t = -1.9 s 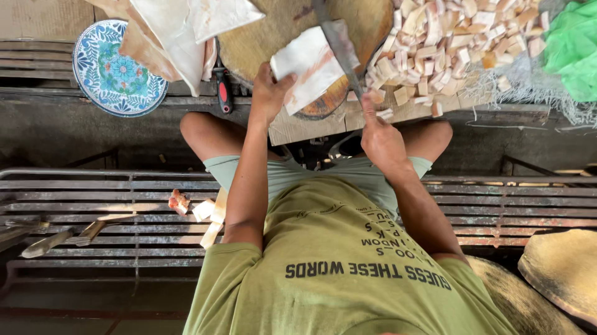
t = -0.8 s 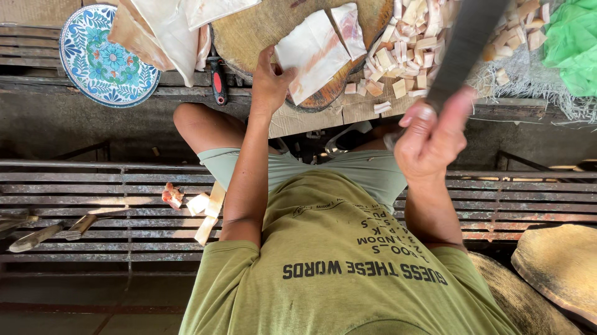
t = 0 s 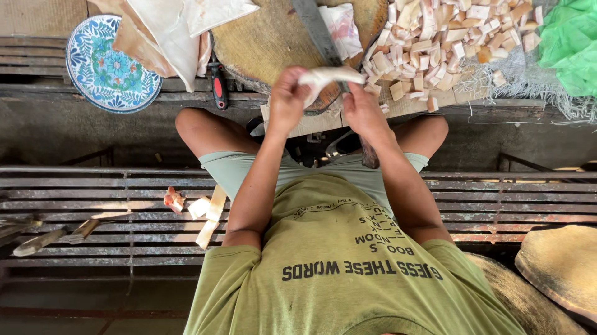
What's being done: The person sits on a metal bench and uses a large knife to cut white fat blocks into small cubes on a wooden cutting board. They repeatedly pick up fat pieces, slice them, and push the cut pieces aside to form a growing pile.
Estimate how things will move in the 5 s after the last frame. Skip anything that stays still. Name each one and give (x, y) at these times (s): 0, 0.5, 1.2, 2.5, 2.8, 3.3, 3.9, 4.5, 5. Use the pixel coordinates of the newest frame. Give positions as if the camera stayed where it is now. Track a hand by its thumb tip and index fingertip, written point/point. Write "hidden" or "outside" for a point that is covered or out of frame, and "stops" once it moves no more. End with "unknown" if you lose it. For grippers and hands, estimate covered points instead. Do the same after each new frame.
large machete-like knife: (332, 58) (338, 68) (324, 70) (396, 72) (410, 71) (406, 69) (384, 65) (371, 71) (387, 72)
rectangular white fat slab: (326, 78) (303, 51) (310, 58) (351, 23) (378, 10) (363, 6) outside stops
pointed white fat slab with pink streaks: (217, 11) (217, 11) (217, 11) (217, 11) (217, 11) (217, 11) outside outside (295, 9)
left hand: (310, 82)/(309, 72) (294, 56)/(276, 43) (290, 50)/(283, 42) (318, 54)/outside (317, 45)/(393, 20) (328, 32)/(351, 15) outside (228, 16)/outside (237, 11)/outside
right hand: (347, 95)/(346, 75) (360, 121)/(359, 91) (350, 124)/(347, 92) (392, 118)/(407, 85) (402, 119)/(421, 89) (399, 117)/(416, 88) (385, 114)/(397, 83) (375, 121)/(384, 89) (386, 125)/(400, 94)

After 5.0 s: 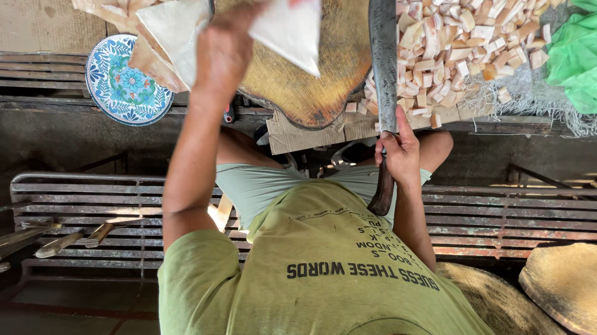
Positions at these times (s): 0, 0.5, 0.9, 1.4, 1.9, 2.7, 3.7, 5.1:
large machete-like knife: (385, 84) (359, 80) (345, 76) (344, 83) (340, 81) (327, 85) (396, 89) (390, 92)
pointed white fat slab with pink streaks: (287, 30) (309, 76) (306, 87) (307, 91) (308, 88) (304, 87) (305, 88) (340, 65)
left hand: (235, 29)/(254, 16) (286, 81)/(269, 63) (284, 90)/(282, 84) (281, 98)/(280, 90) (289, 94)/(283, 89) (285, 94)/(280, 90) (287, 96)/(274, 83) (324, 78)/(361, 42)
right hand: (384, 136)/(398, 106) (372, 141)/(378, 111) (368, 136)/(368, 104) (372, 140)/(377, 114) (364, 145)/(364, 116) (356, 149)/(355, 121) (380, 146)/(391, 124) (384, 149)/(400, 122)

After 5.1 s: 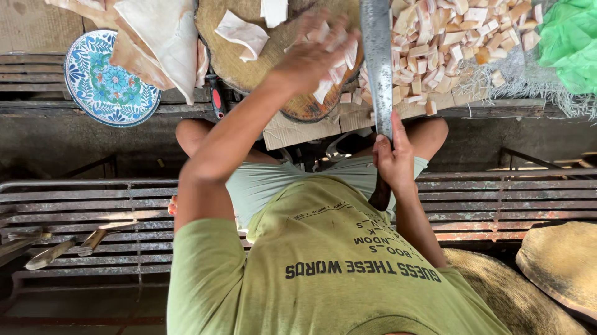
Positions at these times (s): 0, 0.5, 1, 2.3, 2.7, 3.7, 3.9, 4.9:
large machete-like knife: (381, 82) (392, 80) (385, 77) (370, 85) (372, 82) (393, 83) (342, 83) (336, 86)
pointed white fat slab with pink streaks: (328, 58) (321, 82) (277, 2) hidden hidden hidden hidden hidden
white fat strip: (242, 34) (242, 34) (242, 34) (332, 92) (328, 91) (322, 89) (322, 88) (318, 92)
left hand: (313, 73)/(347, 32) (301, 89)/(329, 57) (280, 13)/outside (310, 110)/(306, 84) (310, 111)/(304, 85) (316, 107)/(308, 85) (318, 107)/(308, 88) (312, 111)/(310, 97)
right hand: (379, 141)/(393, 112) (388, 135)/(403, 108) (383, 134)/(397, 106) (385, 145)/(392, 118) (389, 140)/(396, 117) (384, 138)/(394, 115) (369, 143)/(367, 115) (371, 142)/(368, 114)

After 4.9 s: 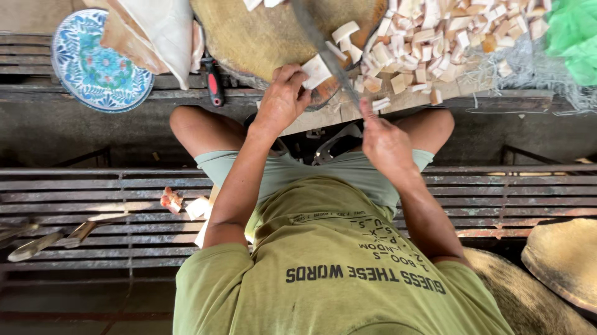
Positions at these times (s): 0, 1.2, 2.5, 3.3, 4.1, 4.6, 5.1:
large machete-like knife: (334, 65) (351, 66) (383, 58) (374, 52) (356, 49) (343, 54) (328, 58)
white fat strip with red mark: hidden hidden (327, 56) (322, 64) (318, 64) (317, 68) (314, 68)
left hand: (308, 92)/(306, 77) (260, 46)/(255, 29) (303, 77)/(308, 57) (310, 90)/(309, 68) (302, 92)/(303, 77) (306, 92)/(305, 78) (307, 91)/(306, 77)
right hand: (369, 127)/(366, 95) (372, 137)/(374, 107) (390, 120)/(400, 91) (392, 119)/(398, 86) (377, 120)/(385, 93) (371, 126)/(376, 96) (365, 129)/(368, 101)

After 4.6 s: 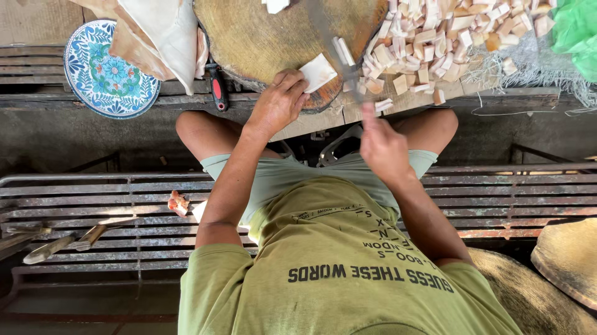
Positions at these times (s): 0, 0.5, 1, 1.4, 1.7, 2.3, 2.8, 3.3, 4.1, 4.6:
large machete-like knife: (340, 61) (326, 64) (316, 74) (330, 72) (397, 46) (396, 53) (392, 55) (443, 57) (353, 52) (340, 54)
short white fat strip: hidden hidden hidden hidden hidden outside (323, 27) (320, 65) stops
left hand: (305, 98)/(304, 84) (306, 97)/(304, 83) (293, 94)/(289, 81) (254, 53)/(250, 39) (288, 25)/outside outside (295, 49)/(308, 33) (295, 87)/(309, 73) (294, 85)/(305, 75) (295, 81)/(308, 72)
right hand: (370, 130)/(375, 101) (365, 134)/(366, 106) (361, 138)/(358, 111) (369, 142)/(368, 113) (404, 115)/(410, 85) (405, 113)/(414, 85) (397, 122)/(408, 93) (410, 120)/(432, 98) (380, 119)/(382, 90) (377, 124)/(377, 93)

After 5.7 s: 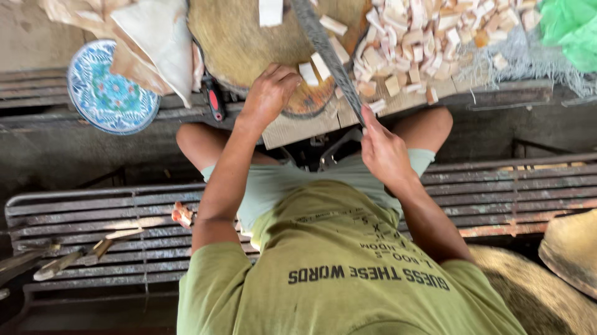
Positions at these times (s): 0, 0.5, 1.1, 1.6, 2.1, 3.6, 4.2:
large machete-like knife: (338, 71) (380, 48) (372, 58) (355, 66) (357, 67) (333, 65) (323, 76)
white fat strip: (271, 11) (271, 8) (284, 33) (300, 77) (303, 76) (311, 78) (311, 77)
pink and white fat strip: hidden hidden (266, 8) (298, 46) (273, 35) stops
left hand: (288, 81)/(293, 75) (284, 30)/(255, 2) (272, 62)/(268, 34) (295, 67)/(303, 24) (291, 65)/(271, 43) (304, 97)/(296, 74) (309, 97)/(301, 75)
right hand: (366, 136)/(365, 105) (396, 113)/(399, 82) (387, 120)/(393, 92) (379, 126)/(380, 97) (378, 127)/(380, 100) (373, 136)/(373, 109) (363, 140)/(361, 114)

